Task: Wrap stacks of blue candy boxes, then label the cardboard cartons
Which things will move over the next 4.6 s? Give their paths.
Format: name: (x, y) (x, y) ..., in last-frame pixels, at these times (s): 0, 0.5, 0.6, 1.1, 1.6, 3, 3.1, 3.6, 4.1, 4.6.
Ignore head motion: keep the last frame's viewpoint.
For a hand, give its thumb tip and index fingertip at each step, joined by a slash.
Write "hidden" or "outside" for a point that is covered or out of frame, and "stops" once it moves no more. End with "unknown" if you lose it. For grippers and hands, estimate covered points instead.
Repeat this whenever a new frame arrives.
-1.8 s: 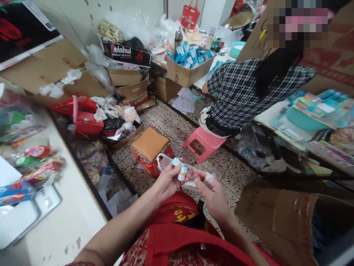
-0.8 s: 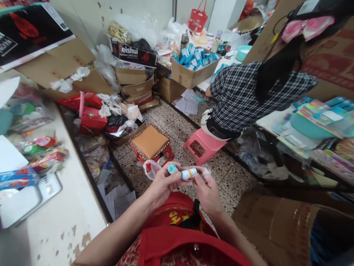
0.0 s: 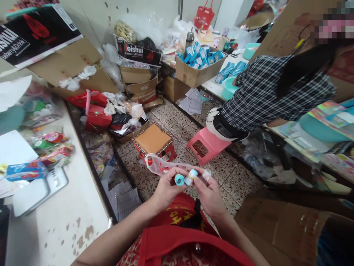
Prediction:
translucent plastic bag with red print: (159, 166) (153, 177) (154, 176) (168, 159) (157, 171) (147, 195) (146, 196) (144, 188) (149, 185) (149, 189)
small white and blue tube with rubber band: (191, 177) (192, 173) (192, 174) (193, 174) (192, 175) (181, 175) stops
small white and blue tube: (179, 180) (184, 180) (185, 181) (187, 185) (185, 186) (190, 184) stops
left hand: (191, 184)/(187, 176) (190, 180)/(192, 174) (190, 181)/(193, 175) (186, 182)/(194, 179) (184, 185)/(191, 176) (183, 180)/(182, 173) (183, 180)/(181, 174) (184, 182)/(181, 177) (184, 181)/(182, 176) (183, 178)/(184, 177)
right hand: (194, 176)/(192, 168) (196, 174)/(192, 165) (196, 174)/(192, 165) (197, 173)/(193, 165) (194, 175)/(191, 167) (186, 176)/(184, 170) (186, 175)/(184, 171) (187, 174)/(186, 172) (187, 174)/(185, 170) (183, 176)/(184, 172)

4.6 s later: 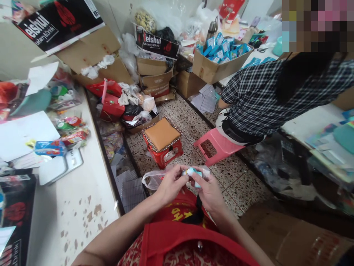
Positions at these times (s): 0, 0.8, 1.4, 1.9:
translucent plastic bag with red print: (155, 180) (158, 172) (183, 176) (183, 165)
small white and blue tube with rubber band: (189, 172) (188, 173) (184, 163) (205, 176)
small white and blue tube: (198, 180) (197, 181) (199, 178) (214, 182)
left hand: (192, 175)/(192, 173) (192, 173)/(191, 174) (185, 164)/(183, 163) (213, 189)/(213, 181)
right hand: (192, 173)/(192, 169) (192, 171)/(193, 169) (199, 168)/(195, 166) (218, 172)/(212, 170)

